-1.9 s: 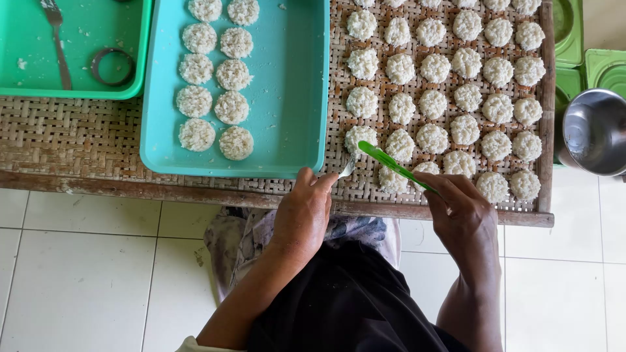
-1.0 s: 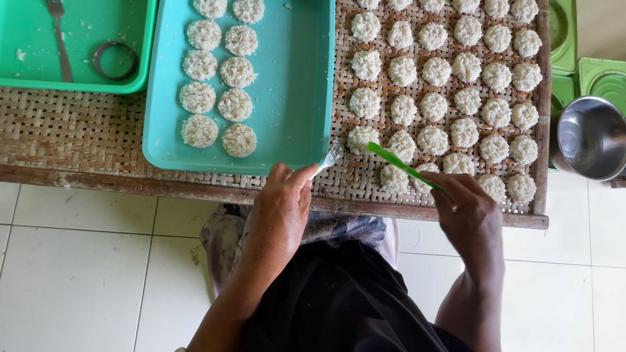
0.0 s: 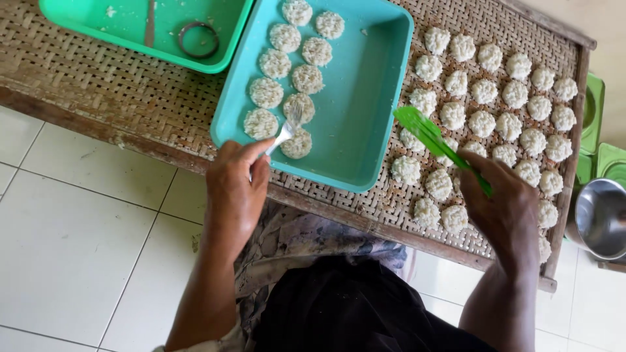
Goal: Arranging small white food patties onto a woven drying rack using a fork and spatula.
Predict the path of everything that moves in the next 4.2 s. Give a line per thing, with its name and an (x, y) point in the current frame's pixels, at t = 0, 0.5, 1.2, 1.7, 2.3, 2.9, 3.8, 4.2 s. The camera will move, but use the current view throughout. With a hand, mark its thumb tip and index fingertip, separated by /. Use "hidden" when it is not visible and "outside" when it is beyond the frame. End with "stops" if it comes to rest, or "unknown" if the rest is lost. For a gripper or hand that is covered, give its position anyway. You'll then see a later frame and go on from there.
small silver fork: (286, 132) (275, 111) (268, 112) (261, 110) (266, 109) outside outside outside
green plastic spatula: (433, 140) (401, 40) (356, 20) (354, 24) (388, 17) (383, 60) (351, 26) (390, 23)
white rice patty: (330, 25) (330, 25) (330, 25) (330, 25) (330, 25) (330, 25) outside outside
left hand: (265, 159)/(268, 138) (256, 139)/(266, 117) (248, 139)/(257, 116) (240, 137)/(250, 116) (244, 136)/(251, 114) (284, 7)/outside outside outside
right hand: (465, 170)/(459, 156) (421, 53)/(411, 50) (384, 32)/(374, 24) (382, 39)/(373, 30) (424, 33)/(413, 27) (407, 73)/(404, 68) (376, 44)/(363, 29) (412, 53)/(403, 31)

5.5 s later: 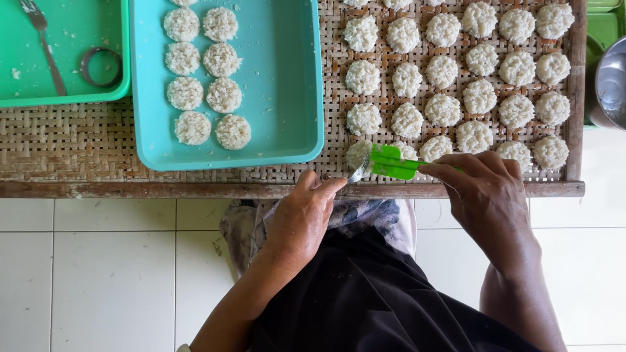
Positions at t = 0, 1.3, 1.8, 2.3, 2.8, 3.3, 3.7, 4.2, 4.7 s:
small silver fork: (357, 174) (358, 174) (349, 199) (345, 195) (330, 187) (328, 185) (328, 187) (324, 193) (328, 195)
green plastic spatula: (401, 163) (410, 168) (397, 157) (394, 173) (398, 176) (409, 158) (389, 156) (387, 165) (403, 162)
white rice patty: (359, 154) (353, 161) (352, 171) stops
left hand: (327, 202)/(340, 177) (334, 197)/(347, 179) (323, 222)/(335, 206) (322, 219)/(332, 200) (309, 211)/(316, 195) (306, 210)/(314, 193) (307, 212)/(314, 196) (303, 221)/(310, 201) (308, 221)/(314, 201)
right hand: (437, 178)/(424, 169) (456, 178)/(443, 173) (436, 183)/(427, 166) (436, 196)/(423, 182) (439, 202)/(428, 187) (452, 189)/(440, 172) (437, 169)/(420, 161) (447, 173)/(408, 162) (468, 162)/(440, 165)

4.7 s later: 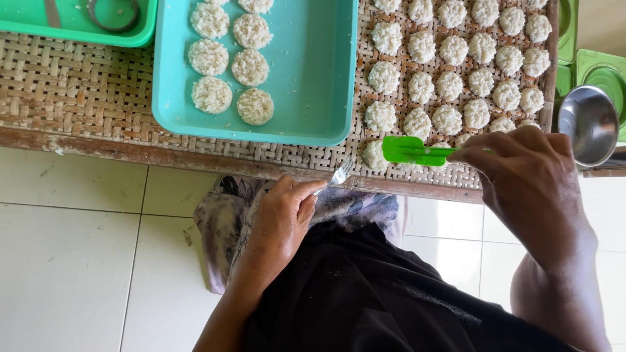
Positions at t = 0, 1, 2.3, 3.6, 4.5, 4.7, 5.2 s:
small silver fork: (338, 177) (354, 168) (329, 162) outside outside outside outside
green plastic spatula: (418, 153) (420, 150) (431, 140) outside outside outside outside
light blue plastic tray: (256, 59) (256, 59) (256, 59) (228, 2) outside stops
green plastic tray: (76, 18) (76, 18) (76, 18) outside outside stops
left hand: (314, 201)/(323, 182) (328, 191)/(340, 173) (306, 187)/(313, 166) outside outside outside outside
right hand: (480, 158)/(454, 158) (463, 162)/(454, 160) (481, 165)/(478, 150) (341, 49)/(336, 30) outside outside outside

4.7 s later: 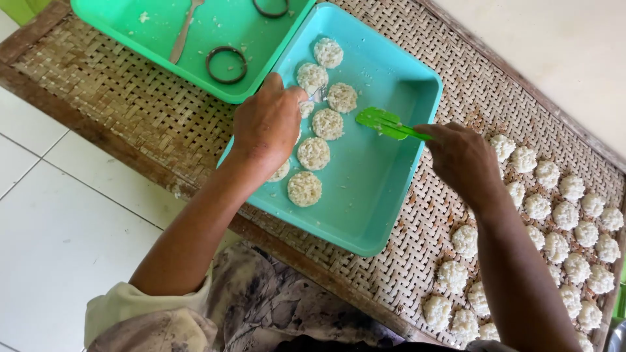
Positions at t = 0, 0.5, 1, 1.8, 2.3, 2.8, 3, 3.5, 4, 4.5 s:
small silver fork: (315, 96) (304, 106) (298, 103) (306, 106) (306, 106) (370, 90) (436, 111) (491, 141) (489, 137) (486, 135)
green plastic spatula: (391, 126) (394, 92) (383, 80) (402, 116) (364, 109) (465, 106) (527, 138) (505, 149) (514, 147) (535, 137)
white rice patty: (341, 98) (341, 98) (341, 98) (341, 98) (335, 89) (440, 70) (504, 111) (489, 127) (496, 130) (498, 135)
left hand: (291, 107)/(301, 100) (284, 117)/(295, 108) (276, 116)/(288, 108) (285, 116)/(294, 105) (283, 122)/(296, 106) (332, 110)/(348, 99) (399, 119)/(418, 110) (475, 140)/(483, 140) (469, 133)/(478, 133) (466, 131)/(475, 132)
right hand: (432, 139)/(416, 126) (433, 104)/(419, 91) (429, 89)/(409, 82) (445, 121)/(430, 110) (397, 122)/(382, 110) (489, 132)/(486, 107) (557, 171)/(553, 148) (536, 165)/(523, 149) (558, 166)/(546, 154) (572, 161)/(558, 145)

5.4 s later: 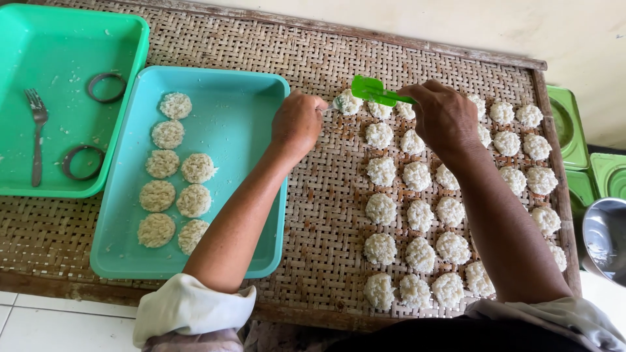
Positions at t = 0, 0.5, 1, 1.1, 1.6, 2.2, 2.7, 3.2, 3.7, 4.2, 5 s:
small silver fork: (334, 105) (326, 100) (322, 101) (320, 98) (318, 96) (318, 97) (318, 103) (313, 101) (302, 101) (164, 106) (164, 184)
green plastic spatula: (378, 93) (372, 95) (373, 99) (366, 96) (356, 85) (372, 83) (357, 109) (366, 92) (377, 94) (324, 98) (254, 154)
left hand: (316, 114)/(325, 108) (308, 111)/(317, 104) (302, 111)/(312, 105) (302, 110)/(312, 102) (299, 105)/(306, 102) (300, 107)/(306, 103) (300, 113)/(309, 108) (293, 111)/(304, 105) (281, 110)/(291, 104) (145, 125)/(154, 119) (147, 205)/(158, 193)
right hand: (420, 101)/(405, 94) (413, 100)/(399, 97) (410, 103)/(397, 98) (407, 99)/(393, 92) (392, 70)/(385, 67) (411, 77)/(405, 84) (389, 100)/(386, 99) (404, 87)/(400, 88) (404, 97)/(401, 98) (362, 99)/(350, 94) (284, 145)/(272, 137)

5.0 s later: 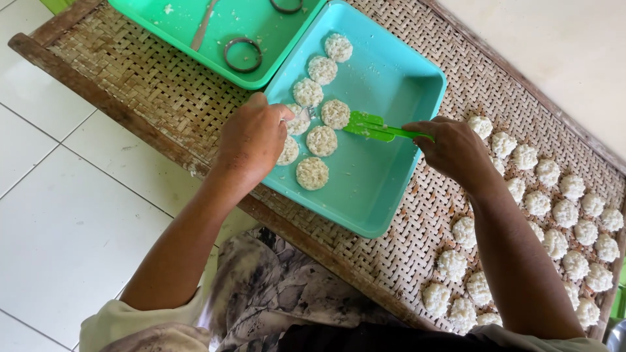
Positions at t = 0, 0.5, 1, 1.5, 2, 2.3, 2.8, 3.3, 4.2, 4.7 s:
small silver fork: (303, 114) (301, 117) (429, 112) (471, 152) (466, 150) (464, 147) (449, 142) (452, 139) (442, 132) (444, 135)
green plastic spatula: (379, 129) (354, 125) (501, 143) (488, 162) (494, 165) (504, 161) (500, 153) (497, 162) (483, 162) (482, 143)
white rice patty: (335, 114) (325, 113) (468, 118) (475, 143) (473, 147) stops
left hand: (281, 126)/(290, 120) (280, 129)/(291, 123) (396, 115)/(411, 112) (455, 151)/(465, 149) (443, 148)/(457, 147) (440, 145)/(456, 143) (428, 141)/(436, 140) (432, 138)/(442, 136) (421, 132)/(429, 131) (422, 136)/(430, 135)
right hand: (416, 136)/(406, 122) (384, 139)/(373, 125) (530, 168)/(524, 149) (515, 179)/(508, 167) (526, 182)/(518, 169) (540, 184)/(533, 169) (539, 175)/(523, 164) (536, 183)/(523, 170) (519, 180)/(506, 168) (522, 164)/(509, 152)

